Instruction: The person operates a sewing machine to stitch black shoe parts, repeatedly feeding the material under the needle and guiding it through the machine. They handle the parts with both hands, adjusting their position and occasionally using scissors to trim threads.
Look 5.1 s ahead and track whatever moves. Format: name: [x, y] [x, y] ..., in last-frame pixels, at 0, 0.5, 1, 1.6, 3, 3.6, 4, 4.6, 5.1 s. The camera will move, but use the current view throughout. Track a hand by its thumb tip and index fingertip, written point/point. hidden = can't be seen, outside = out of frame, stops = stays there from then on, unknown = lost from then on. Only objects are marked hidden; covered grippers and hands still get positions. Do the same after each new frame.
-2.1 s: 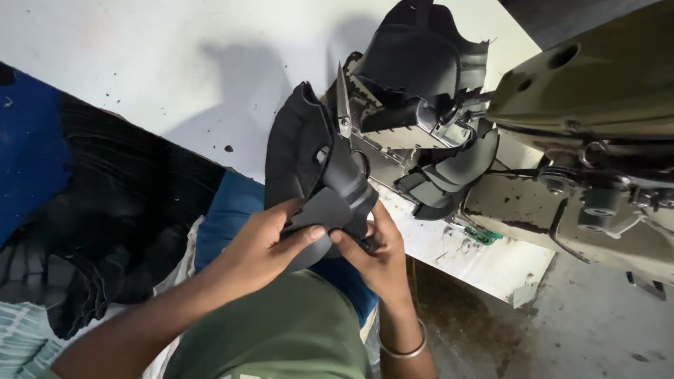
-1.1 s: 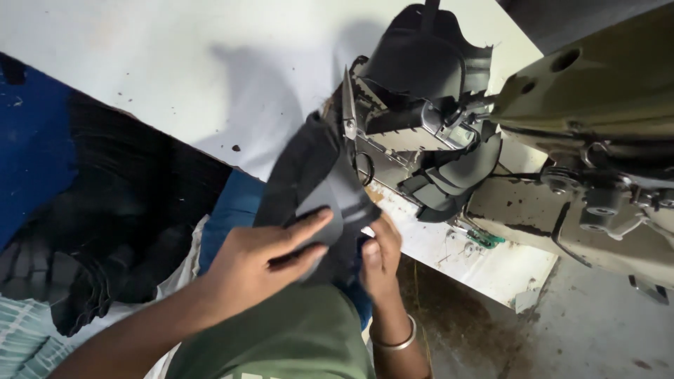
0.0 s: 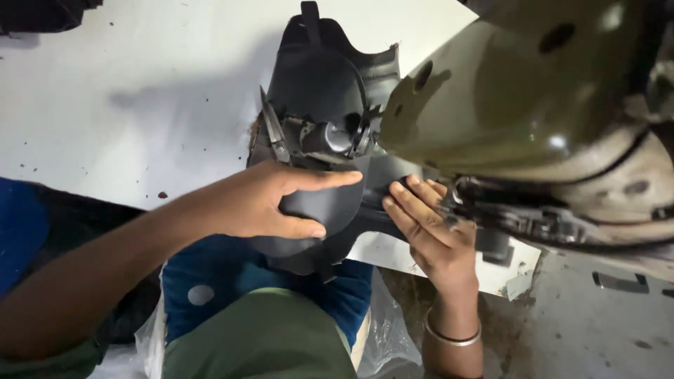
black shoe upper: [321, 79] [321, 79] [321, 79] [321, 79] [308, 44] [286, 46] stops
black shoe upper: [332, 211] [328, 204] [326, 195] [324, 179] [335, 147] [334, 129] [337, 124] [343, 113] [336, 87]
left hand: [318, 236]/[361, 174] [312, 223]/[346, 170] [312, 215]/[351, 159] [309, 194]/[364, 148] [353, 167]/[345, 126] [354, 160]/[353, 100] [340, 147]/[357, 92] [349, 123]/[354, 64] [356, 99]/[333, 37]
right hand: [404, 211]/[387, 200] [395, 201]/[383, 191] [404, 201]/[384, 177] [394, 206]/[381, 168] [368, 127]/[369, 79] [420, 105]/[410, 73] [339, 199]/[367, 194] [380, 169]/[397, 154] [411, 153]/[436, 135]

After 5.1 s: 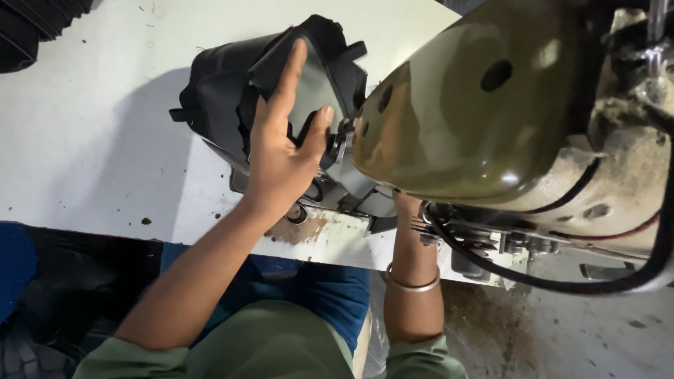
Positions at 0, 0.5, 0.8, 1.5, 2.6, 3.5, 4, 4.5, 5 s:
black shoe upper: [221, 95] [221, 95] [193, 123] [95, 107] outside hidden hidden hidden hidden
black shoe upper: [316, 95] [287, 96] [286, 83] stops
black shoe upper: hidden hidden hidden hidden hidden outside [121, 214] [240, 232] [232, 245]
metal scissors with black handles: [263, 181] [263, 181] [249, 204] [237, 195] [265, 164] [254, 156] stops
left hand: [329, 113]/[298, 55] [304, 148]/[265, 87] [200, 114]/[141, 76] [179, 153]/[153, 138] outside [17, 123]/outside [194, 245]/[182, 218] [274, 310]/[275, 280] [268, 306]/[269, 286]
right hand: [396, 155]/[420, 135] [393, 164]/[408, 138] [299, 222]/[300, 199] [252, 233]/[255, 226] [293, 229]/[311, 200] [287, 222]/[300, 211] [280, 256]/[283, 232] [313, 266]/[311, 260] [310, 297]/[318, 290]

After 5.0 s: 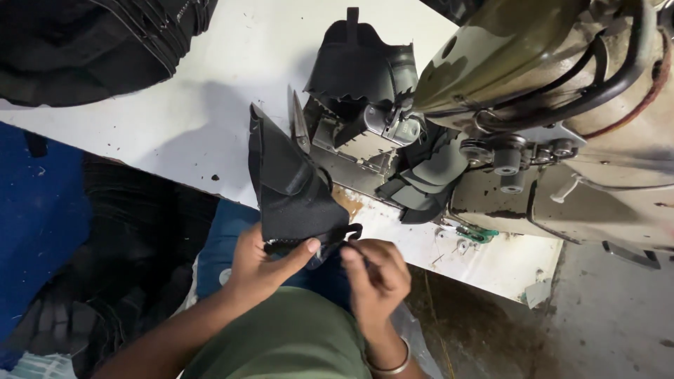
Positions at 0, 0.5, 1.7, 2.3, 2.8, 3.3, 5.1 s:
black shoe upper: [292, 189] [290, 196] [288, 172] [280, 172] [262, 163] [247, 156] [236, 154]
left hand: [314, 244]/[316, 229] [311, 254]/[312, 234] [300, 235]/[291, 219] [296, 226]/[290, 204] unknown
right hand: [347, 250]/[355, 245] [342, 245]/[364, 227] [445, 166]/[454, 160] [434, 161]/[460, 165] outside outside [436, 205]/[436, 204]

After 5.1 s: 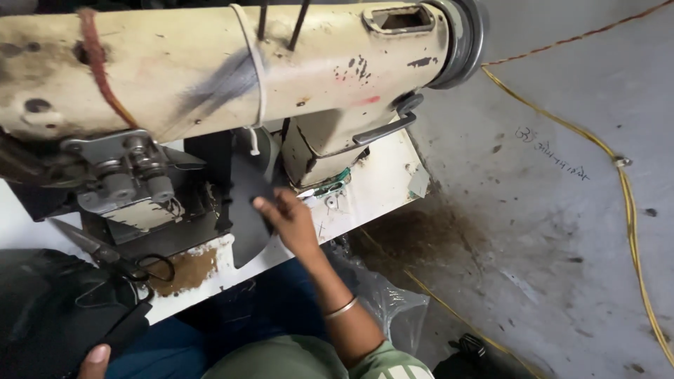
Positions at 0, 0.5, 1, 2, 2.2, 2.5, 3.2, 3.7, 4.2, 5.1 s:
black shoe upper: [58, 311] [50, 316] [57, 323] [59, 313] [57, 313] [60, 307] [36, 332] [68, 323] [61, 331] [162, 303]
gray notched heel patch: [250, 211] [235, 250] [171, 345] [112, 378] [128, 371] [142, 340] [106, 341] [115, 351] [102, 352] [137, 329]
left hand: [89, 349]/[41, 343] [110, 338]/[91, 328] [127, 354]/[115, 351] [128, 375]/[108, 355] [128, 374]/[111, 351] [117, 356]/[131, 352] [92, 375]/[107, 353] [117, 362]/[120, 355] [111, 369]/[74, 352] [155, 352]/[157, 274]
right hand: [261, 201]/[268, 196] [251, 251]/[257, 241] [199, 323]/[189, 307] [143, 353]/[180, 326] [142, 353]/[178, 324] [161, 328]/[192, 308] [155, 325]/[150, 286] [138, 356]/[119, 297] [151, 362]/[138, 304] [203, 274]/[180, 274]

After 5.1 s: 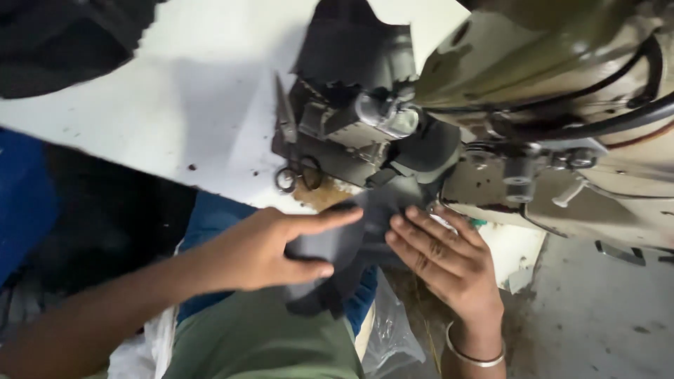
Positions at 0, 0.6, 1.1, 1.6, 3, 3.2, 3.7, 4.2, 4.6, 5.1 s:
black shoe upper: [353, 51] [353, 51] [353, 51] [353, 51] [339, 35] [334, 34] [334, 24] stops
black shoe upper: [353, 242] [355, 170] [354, 169] [348, 156] [362, 135] [360, 126] [367, 113] [362, 112] [366, 104] [365, 84]
gray notched heel patch: [321, 244] [333, 167] [334, 165] [333, 144] [350, 131] [352, 126] [357, 112] [350, 113] [356, 96] [358, 79]
left hand: [324, 275]/[360, 214] [339, 184]/[376, 137] [338, 178]/[376, 134] [333, 161]/[383, 124] [371, 145]/[368, 114] [372, 148]/[370, 108] [381, 130]/[378, 72] [366, 128]/[385, 84] [375, 114]/[387, 56] [389, 89]/[387, 31]
right hand: [400, 248]/[390, 236] [414, 187]/[399, 164] [412, 189]/[400, 160] [408, 182]/[395, 151] [397, 105]/[398, 75] [390, 105]/[388, 70] [391, 136]/[411, 109] [365, 180]/[381, 190] [396, 153]/[410, 159] [424, 148]/[439, 134]

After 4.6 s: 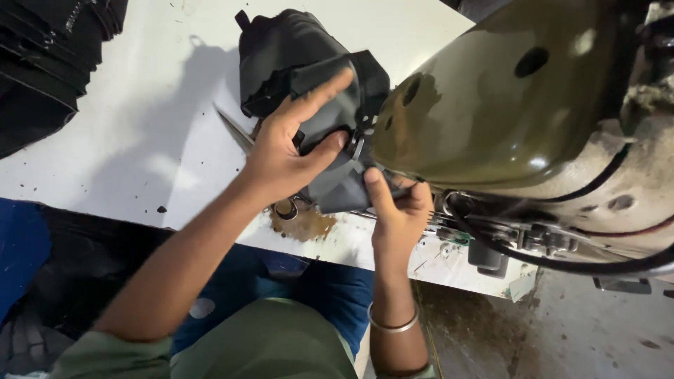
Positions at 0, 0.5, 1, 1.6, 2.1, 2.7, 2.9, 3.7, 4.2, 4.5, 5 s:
black shoe upper: [279, 51] [279, 51] [279, 51] [222, 44] [111, 102] hidden hidden hidden hidden hidden hidden
black shoe upper: [337, 126] [339, 98] [323, 76] [307, 86] stops
black shoe upper: hidden hidden hidden hidden hidden outside outside [248, 210] [244, 230] [244, 239] [250, 233]
gray notched heel patch: [326, 118] [332, 92] [318, 79] [297, 100] stops
metal scissors with black handles: [251, 149] [251, 149] [251, 149] [277, 205] [269, 198] [260, 167] [265, 159] stops
left hand: [344, 143]/[350, 80] [357, 113]/[344, 56] [336, 104]/[288, 51] [225, 73]/[200, 31] [183, 157]/[134, 140] [25, 66]/outside [25, 57]/outside [258, 262]/[266, 249] [276, 286]/[273, 264] [277, 296]/[274, 269] [276, 296]/[271, 267]
right hand: [375, 175]/[391, 180] [413, 154]/[428, 137] [419, 130]/[444, 111] [297, 236]/[305, 230] [280, 225]/[282, 222] [269, 212]/[286, 198] [267, 226]/[284, 212] [316, 251]/[314, 242] [362, 268]/[364, 265] [295, 291]/[302, 281] [318, 272]/[319, 262]

